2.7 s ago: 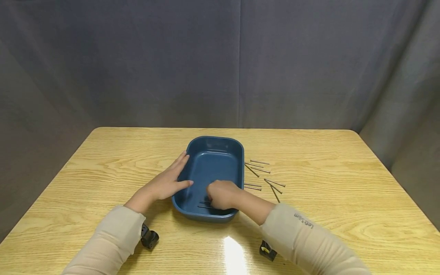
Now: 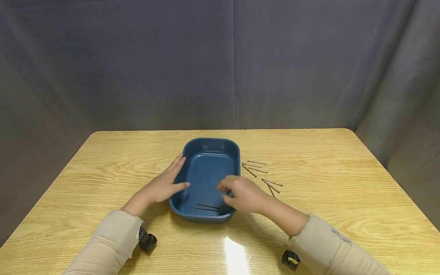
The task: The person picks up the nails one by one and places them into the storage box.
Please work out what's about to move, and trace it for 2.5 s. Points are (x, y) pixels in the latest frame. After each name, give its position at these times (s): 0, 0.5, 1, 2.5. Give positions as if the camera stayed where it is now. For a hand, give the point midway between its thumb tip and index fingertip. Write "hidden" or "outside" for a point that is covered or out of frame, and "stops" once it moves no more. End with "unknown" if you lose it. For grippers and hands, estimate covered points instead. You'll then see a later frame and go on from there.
right hand: (222, 190) (231, 187) (245, 187) (270, 193)

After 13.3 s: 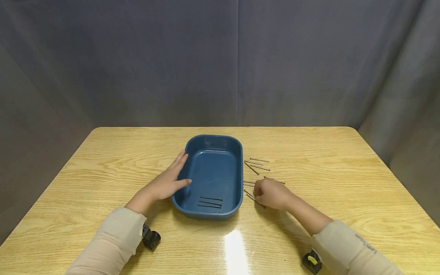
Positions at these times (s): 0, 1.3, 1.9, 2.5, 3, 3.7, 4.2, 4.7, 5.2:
long dark nail: (252, 196) (254, 195) (253, 183) (254, 174) (241, 176) (221, 179) (216, 181) (213, 185) (211, 188)
right hand: (256, 195) (255, 192) (258, 187) (258, 178) unknown

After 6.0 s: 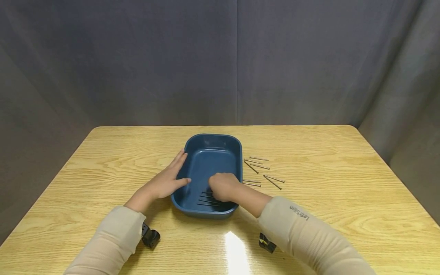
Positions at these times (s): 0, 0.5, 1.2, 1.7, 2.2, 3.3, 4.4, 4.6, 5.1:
right hand: (217, 189) (217, 190) (216, 189) (218, 182) (223, 179) unknown

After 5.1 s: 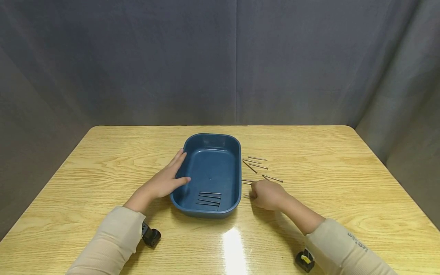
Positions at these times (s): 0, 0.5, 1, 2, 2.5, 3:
long dark nail: (250, 196) (252, 190) (253, 176) (222, 173) hidden hidden
right hand: (256, 193) (255, 189) (258, 179) (228, 175) unknown

